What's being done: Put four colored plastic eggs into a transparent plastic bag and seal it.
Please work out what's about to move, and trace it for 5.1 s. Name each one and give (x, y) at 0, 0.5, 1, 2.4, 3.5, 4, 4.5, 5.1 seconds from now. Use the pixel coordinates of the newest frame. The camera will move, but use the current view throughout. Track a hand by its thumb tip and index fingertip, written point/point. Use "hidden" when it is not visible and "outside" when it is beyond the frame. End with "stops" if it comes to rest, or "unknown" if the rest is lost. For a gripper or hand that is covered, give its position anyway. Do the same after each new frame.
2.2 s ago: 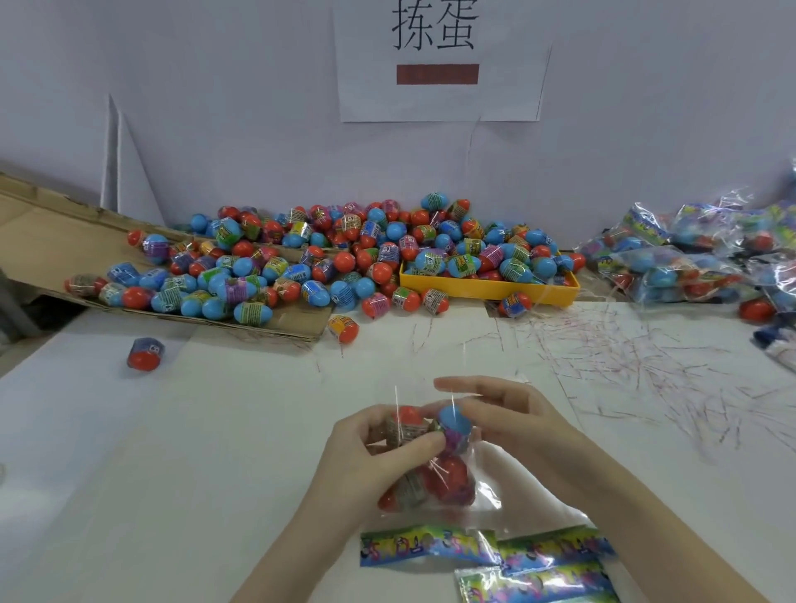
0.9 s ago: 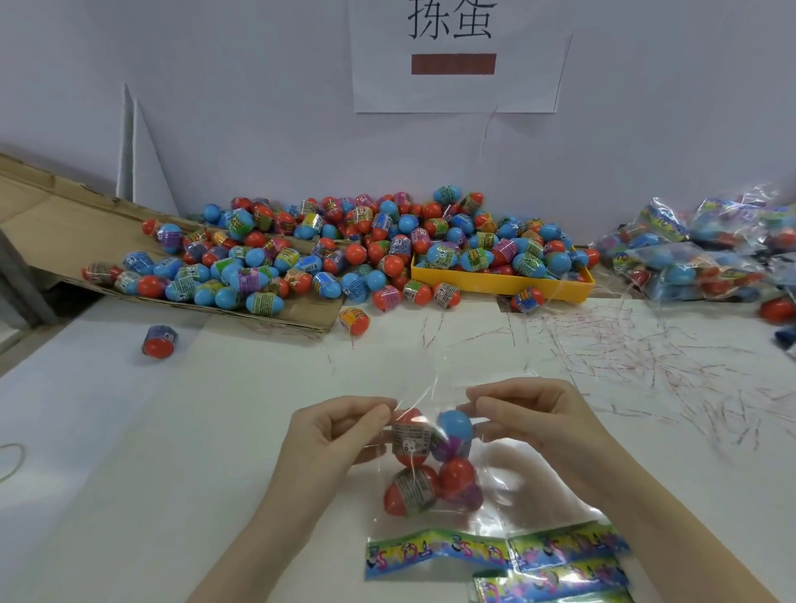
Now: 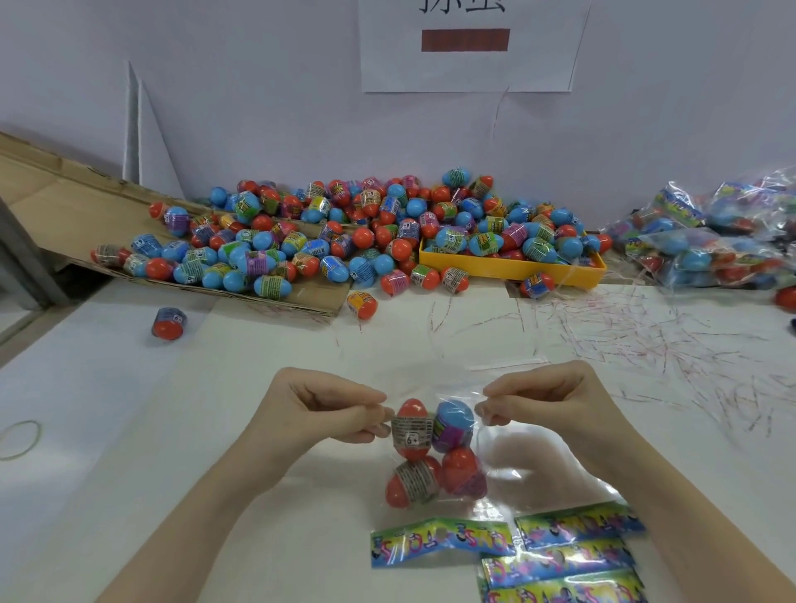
clear bag filled with four eggs: (438, 469) (434, 475) (425, 477) (429, 463) (754, 200) stops
clear bag with colorful header: (547, 464) (547, 464) (547, 464) (547, 464) (552, 447) (578, 426) (571, 364) (500, 385)
left hand: (383, 422)/(391, 402) (372, 426)/(379, 415) (355, 410)/(378, 414) (428, 436)/(423, 396) (492, 435)/(473, 396) (521, 474)/(482, 382) (501, 357)/(506, 353) (484, 364)/(486, 355)
right hand: (487, 410)/(484, 403) (490, 414)/(477, 416) (486, 413)/(464, 419) (423, 449)/(415, 396) (519, 422)/(505, 379) (545, 406)/(535, 383) (561, 375)/(494, 333) (514, 415)/(507, 407)

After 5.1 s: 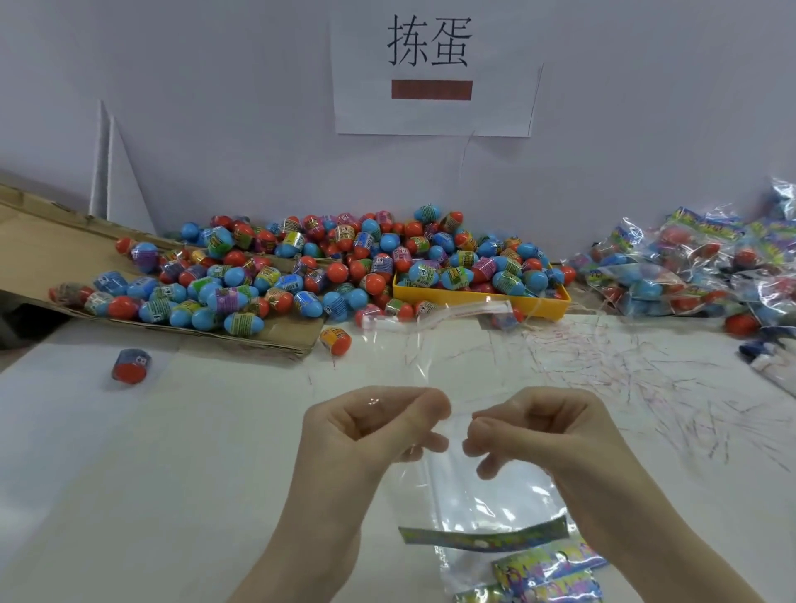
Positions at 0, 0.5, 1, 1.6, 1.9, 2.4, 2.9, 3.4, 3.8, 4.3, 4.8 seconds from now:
clear bag with colorful header: (463, 435) (392, 441) (395, 454) (413, 405) (427, 406) (445, 397) (442, 401) (444, 430) (450, 433) (422, 422) (389, 408)
red egg with blue label: (505, 318) (504, 318) (503, 318) (494, 304) (458, 319) (443, 353) (419, 377) (422, 438) (414, 418) (380, 423) (355, 415)
left hand: (449, 412)/(452, 399) (394, 406)/(382, 395) (421, 435)/(403, 404) (441, 399)/(431, 362) (468, 412)/(453, 343) (491, 390)/(455, 365) (483, 404)/(446, 351) (469, 441)/(456, 361) (465, 454)/(455, 421) (423, 460)/(418, 411) (382, 424)/(395, 395)
right hand: (479, 462)/(474, 452) (499, 308)/(512, 311) (490, 310)/(509, 294) (489, 320)/(462, 284) (434, 338)/(444, 306) (430, 371)/(436, 355) (419, 400)/(400, 351) (412, 488)/(387, 405) (411, 438)/(407, 402) (413, 384)/(389, 358) (425, 311)/(438, 304)

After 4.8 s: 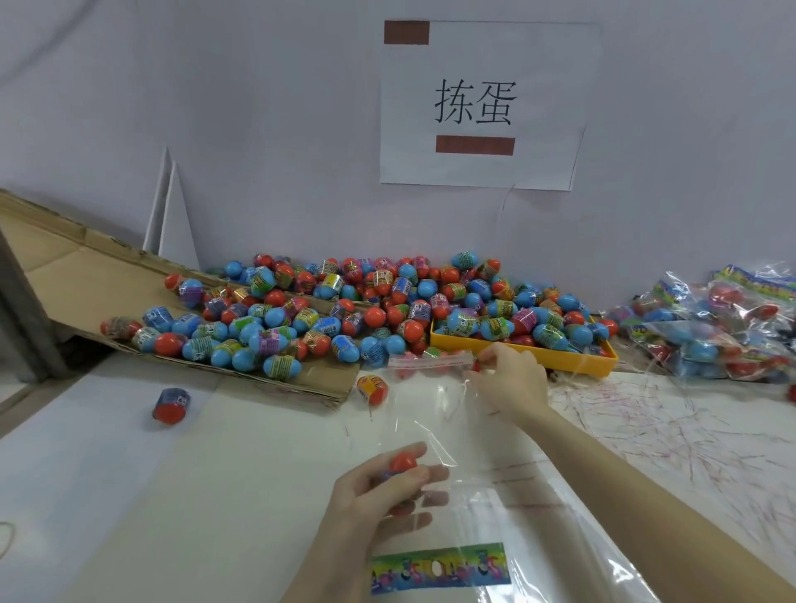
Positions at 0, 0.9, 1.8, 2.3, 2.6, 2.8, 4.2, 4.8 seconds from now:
clear bag with colorful header: (435, 472) (451, 467) (452, 487) (451, 509) (454, 503) (451, 512) (454, 530) (459, 529)
red egg with blue label: (402, 480) (414, 492) (415, 491) (417, 500) (416, 504) (420, 512) (426, 530) (431, 536)
red egg with grey label: (470, 362) (462, 389) (475, 459) (467, 473) (460, 481) (464, 499) (463, 511) (470, 518)
red egg with yellow label: (372, 389) (372, 389) (372, 389) (372, 389) (372, 389) (372, 389) (449, 321) (438, 465)
left hand: (436, 498)/(442, 459) (465, 503)/(441, 450) (462, 517)/(452, 453) (465, 521)/(455, 448) (464, 531)/(462, 467) (467, 544)/(472, 479) (486, 563)/(467, 482) (496, 564)/(478, 499)
right hand: (463, 361)/(476, 354) (466, 399)/(426, 362) (459, 489)/(423, 437) (465, 499)/(441, 457) (467, 543)/(424, 453) (455, 556)/(431, 484) (444, 320)/(439, 295) (434, 471)/(412, 433)

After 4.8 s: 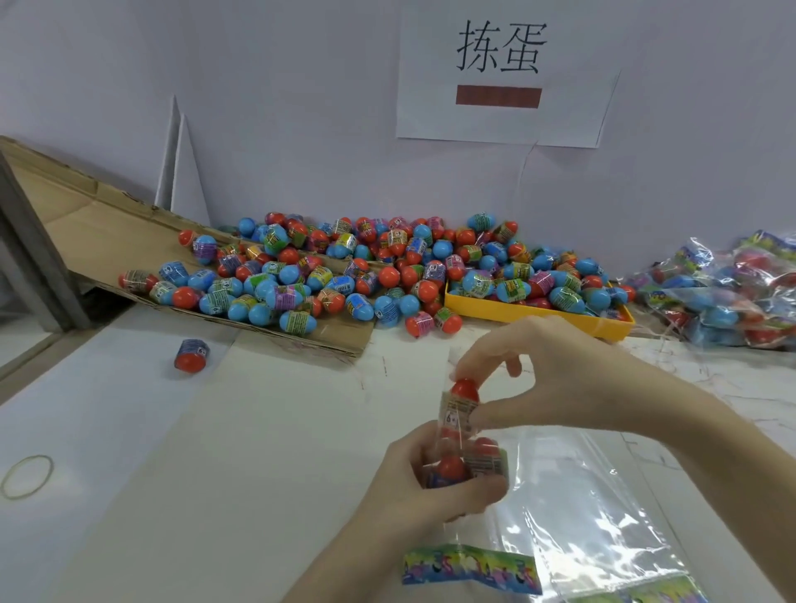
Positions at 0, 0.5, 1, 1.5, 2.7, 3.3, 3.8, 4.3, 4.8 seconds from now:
clear bag with colorful header: (475, 472) (470, 474) (472, 457) (474, 468) (477, 480) (479, 472) (475, 470) (482, 480) (482, 494)
red egg with blue label: (448, 479) (444, 508) (444, 504) (445, 502) (448, 511) (448, 505) (443, 499) (458, 498) (458, 529)
red egg with grey label: (486, 464) (496, 481) (490, 469) (490, 468) (495, 488) (495, 475) (489, 469) (500, 476) (502, 506)
red egg with yellow label: (459, 410) (457, 443) (451, 443) (449, 443) (455, 444) (452, 438) (450, 439) (459, 443) (465, 457)
blue egg with green label: (478, 283) (478, 283) (477, 287) (520, 261) (497, 431) (492, 413) (492, 414) (500, 417) (502, 432)
left hand: (513, 503)/(494, 447) (510, 497)/(500, 453) (501, 495)/(494, 430) (509, 502)/(497, 439) (504, 480)/(505, 453) (500, 466)/(495, 437) (492, 491)/(478, 451) (501, 535)/(483, 458) (511, 476)/(479, 436)
right hand: (453, 418)/(432, 383) (473, 442)/(434, 404) (468, 295)/(466, 268) (508, 274)/(506, 232) (485, 422)/(470, 413) (484, 458)/(479, 353) (470, 431)/(471, 401) (480, 448)/(467, 403) (483, 492)/(462, 409)

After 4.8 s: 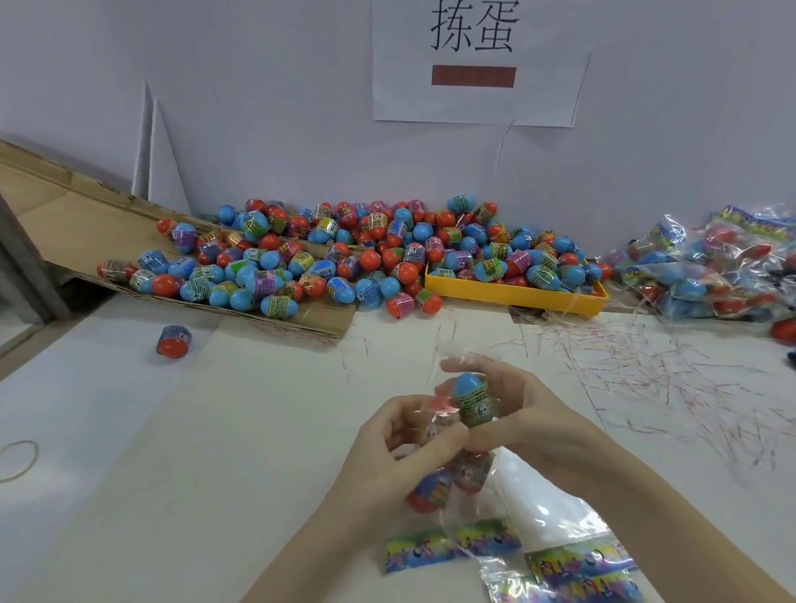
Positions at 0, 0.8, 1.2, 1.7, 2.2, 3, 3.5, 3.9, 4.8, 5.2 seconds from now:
clear bag with colorful header: (453, 458) (446, 462) (453, 476) (453, 483) (453, 490) (465, 494) (451, 490) (443, 492) (433, 501) (432, 504)
red egg with blue label: (430, 490) (414, 485) (431, 507) (433, 507) (431, 524) (437, 530) (425, 525) (412, 522) (403, 531) (403, 536)
red egg with grey label: (471, 468) (462, 478) (475, 483) (471, 475) (468, 483) (482, 495) (467, 490) (462, 501) (453, 511) (455, 517)
red egg with yellow label: (439, 425) (432, 437) (436, 446) (434, 451) (435, 460) (449, 469) (439, 464) (433, 469) (426, 474) (427, 477)
blue egg with green label: (473, 400) (476, 427) (473, 423) (460, 426) (466, 440) (483, 443) (469, 441) (476, 450) (464, 455) (464, 462)
left hand: (478, 439)/(452, 405) (435, 389)/(437, 395) (433, 388)/(441, 401) (398, 383)/(441, 393) (415, 402)/(430, 426) (431, 405)/(464, 426) (429, 400)/(451, 425) (411, 397)/(457, 405) (432, 409)/(458, 416) (425, 414)/(451, 418)
right hand: (454, 456)/(435, 381) (463, 375)/(461, 347) (440, 429)/(443, 396) (424, 372)/(418, 370) (422, 370)/(438, 397) (419, 384)/(412, 390) (418, 378)/(420, 389) (450, 342)/(453, 349) (428, 388)/(432, 395) (442, 355)/(453, 379)

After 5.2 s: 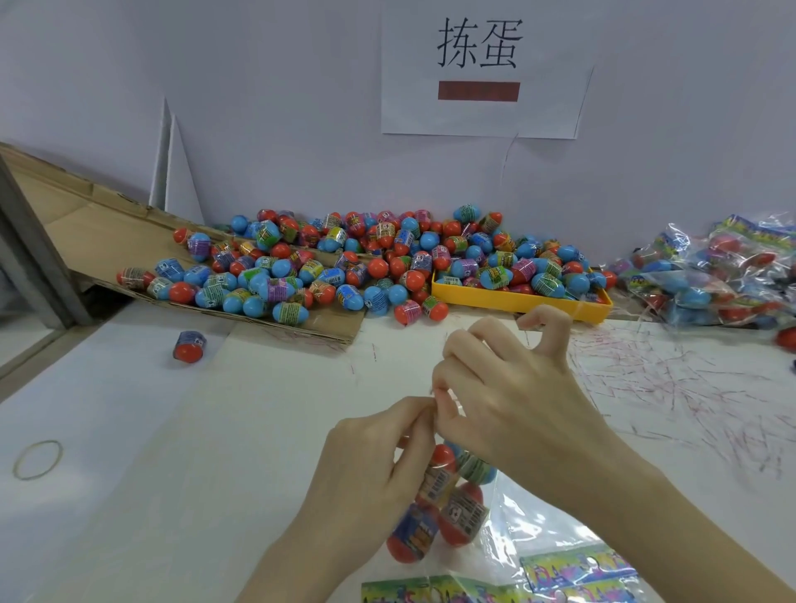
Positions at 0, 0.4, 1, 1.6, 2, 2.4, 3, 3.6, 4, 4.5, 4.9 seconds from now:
clear bag with colorful header: (440, 502) (439, 500) (426, 485) (423, 481) (423, 479) (430, 471) (439, 501) (430, 501) (434, 502) (434, 495) (432, 493)
red egg with blue label: (413, 533) (408, 530) (396, 517) (393, 513) (393, 511) (403, 499) (415, 538) (403, 531) (409, 537) stops
red egg with grey label: (463, 515) (458, 513) (445, 499) (442, 495) (442, 493) (452, 487) (456, 502) (450, 503) (455, 506) (460, 500) (457, 497)
red egg with yellow label: (435, 476) (436, 474) (411, 464) (407, 460) (406, 458) (408, 448) (415, 479) (403, 464) stops
blue egg with green label: (471, 463) (469, 458) (451, 446) (447, 442) (447, 441) (452, 432) (452, 449) (453, 453) (467, 457) (448, 451) (448, 444)
left hand: (434, 415)/(459, 420) (437, 394)/(464, 421) (376, 394)/(413, 396) (374, 389)/(411, 390) (373, 387)/(410, 388) (374, 378)/(411, 376) (452, 436)/(434, 407) (446, 477)/(432, 425) (476, 491)/(439, 418) (454, 536)/(434, 420) (450, 530)/(428, 415)
right hand: (450, 359)/(461, 383) (460, 362)/(466, 376) (658, 332)/(640, 312) (606, 331)/(605, 335) (612, 245)/(605, 236) (535, 321)/(511, 321) (446, 443)/(431, 426) (416, 407)/(429, 408) (405, 450)/(463, 407) (421, 405)/(457, 419) (448, 376)/(445, 329)

